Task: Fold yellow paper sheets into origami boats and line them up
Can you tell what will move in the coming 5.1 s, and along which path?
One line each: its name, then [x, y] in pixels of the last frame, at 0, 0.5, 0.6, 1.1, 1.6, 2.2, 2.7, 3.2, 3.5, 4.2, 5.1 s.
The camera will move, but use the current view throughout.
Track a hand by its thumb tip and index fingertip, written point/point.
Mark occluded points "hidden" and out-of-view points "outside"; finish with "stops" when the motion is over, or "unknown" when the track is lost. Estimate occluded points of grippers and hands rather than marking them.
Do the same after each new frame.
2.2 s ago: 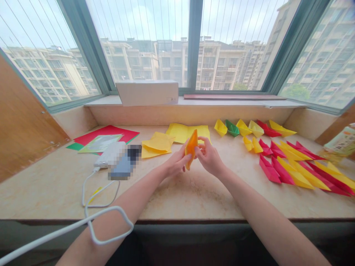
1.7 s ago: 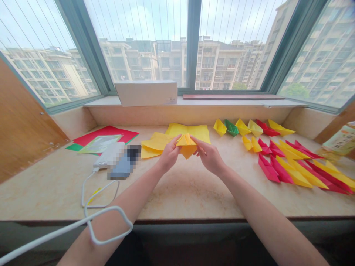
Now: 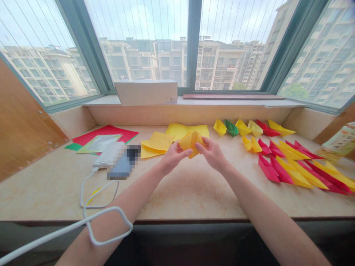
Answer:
golden yellow origami boat: [192, 143] [193, 141] [195, 141] [195, 144] [194, 145] [192, 145] [190, 140] [189, 140] [189, 140] [190, 138] [188, 137]
left hand: [194, 151]/[194, 141] [195, 155]/[189, 133] [197, 160]/[192, 135] [197, 159]/[197, 141] [187, 152]/[195, 140] [190, 152]/[188, 137] [187, 146]/[184, 135] [185, 144]/[186, 148] [186, 145]/[183, 152] [187, 147]/[183, 158] [185, 144]/[183, 133]
right hand: [196, 144]/[194, 140] [201, 138]/[196, 134] [203, 138]/[195, 135] [197, 145]/[195, 135] [197, 143]/[194, 133] [198, 145]/[196, 131] [202, 145]/[199, 134] [202, 144]/[200, 144] [202, 143]/[202, 151] [204, 140]/[201, 142] [202, 140]/[201, 130]

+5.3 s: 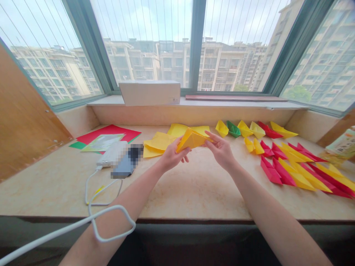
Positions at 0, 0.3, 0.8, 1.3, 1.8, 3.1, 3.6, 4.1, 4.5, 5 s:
golden yellow origami boat: [191, 140] [192, 140] [194, 142] [196, 145] [196, 144] [195, 144] [193, 147] [191, 143] [192, 145] [193, 151]
left hand: [191, 148]/[189, 138] [190, 144]/[188, 146] [191, 145]/[191, 149] [194, 148]/[192, 153] [193, 148]/[192, 152] [189, 145]/[188, 135] [196, 155]/[193, 143] [187, 145]/[192, 137] [191, 148]/[193, 138] [199, 156]/[196, 152]
right hand: [205, 142]/[204, 130] [204, 143]/[202, 133] [205, 144]/[198, 146] [202, 144]/[201, 160] [216, 143]/[202, 161] [190, 155]/[190, 156] [194, 155]/[190, 155] [202, 145]/[197, 138] [204, 148]/[194, 141] [196, 148]/[193, 144]

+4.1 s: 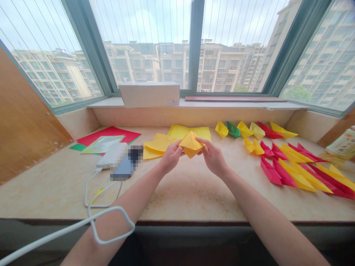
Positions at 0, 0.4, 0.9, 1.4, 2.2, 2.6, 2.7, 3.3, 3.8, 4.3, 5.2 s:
golden yellow origami boat: [191, 144] [191, 146] [192, 152] [194, 158] [198, 151] [202, 148] [202, 148] [205, 151] [200, 160] [205, 157] [201, 149]
left hand: [187, 146]/[191, 138] [191, 149]/[192, 139] [198, 157]/[196, 153] [194, 153]/[193, 150] [190, 146]/[186, 143] [191, 147]/[186, 145] [191, 148]/[186, 146] [192, 151]/[195, 142] [202, 161]/[202, 166] unknown
right hand: [202, 147]/[196, 139] [204, 149]/[193, 142] [195, 149]/[193, 145] [195, 149]/[195, 150] [215, 137]/[210, 139] [228, 135]/[221, 137] [230, 135]/[223, 136] [231, 135]/[227, 136] [217, 141]/[213, 141] [219, 139]/[217, 138] [204, 144]/[204, 160]

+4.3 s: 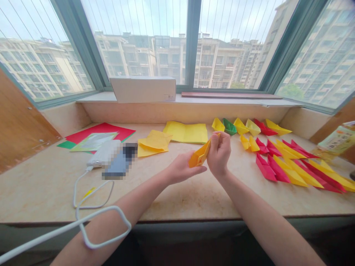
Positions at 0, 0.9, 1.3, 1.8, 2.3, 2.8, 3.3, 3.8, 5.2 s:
golden yellow origami boat: [201, 154] [197, 147] [197, 147] [198, 150] [198, 150] [197, 143] [199, 142] [190, 136] [186, 138]
right hand: [216, 136]/[213, 135] [200, 141]/[201, 157] [199, 141]/[198, 159] [203, 137]/[200, 152] [210, 133]/[199, 142] [201, 140]/[196, 144] [197, 142]/[191, 143] [196, 142]/[187, 139] [192, 147]/[192, 142]

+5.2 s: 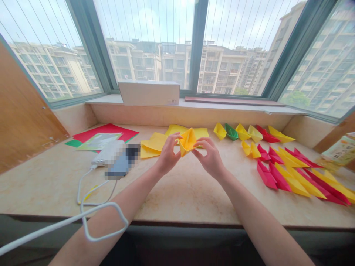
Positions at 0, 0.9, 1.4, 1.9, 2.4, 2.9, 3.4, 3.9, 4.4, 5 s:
golden yellow origami boat: [187, 142] [189, 151] [190, 151] [194, 142] [192, 156] [192, 154] [190, 160] [193, 157] [195, 133] [212, 129]
left hand: [186, 150]/[183, 139] [187, 158]/[186, 148] [189, 158]/[187, 145] [186, 150]/[179, 132] [184, 152]/[186, 144] [184, 154]/[187, 153] [172, 151]/[173, 146] [176, 144]/[177, 142] [176, 144]/[178, 142] [170, 146]/[170, 149]
right hand: [193, 150]/[194, 146] [193, 151]/[191, 147] [195, 151]/[192, 150] [200, 146]/[197, 144] [194, 150]/[189, 148] [194, 153]/[189, 152] [179, 172]/[174, 155] [179, 177]/[184, 166] [198, 148]/[196, 135] [214, 140]/[209, 136]

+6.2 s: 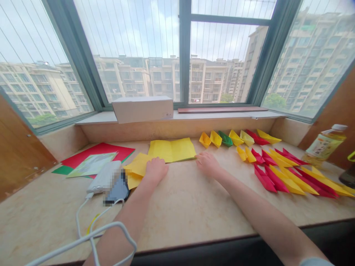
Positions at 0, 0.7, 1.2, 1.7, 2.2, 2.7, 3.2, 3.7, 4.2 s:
lemon yellow paper sheet: [172, 150] [173, 149] [173, 149] [173, 150] [173, 151] [195, 131] [192, 141] [184, 155] [199, 146]
left hand: [167, 165]/[163, 165] [168, 165]/[165, 166] [168, 166]/[165, 167] [169, 166]/[166, 170] [174, 166]/[170, 172] [176, 154]/[177, 160] [178, 153]/[179, 147] [181, 154]/[184, 149] [177, 153]/[176, 146]
right hand: [198, 161]/[195, 158] [195, 152]/[192, 151] [194, 147]/[192, 152] [192, 149]/[191, 149] [194, 151]/[193, 142] [229, 141]/[231, 130] [218, 149]/[225, 135] [201, 165]/[196, 154] unknown

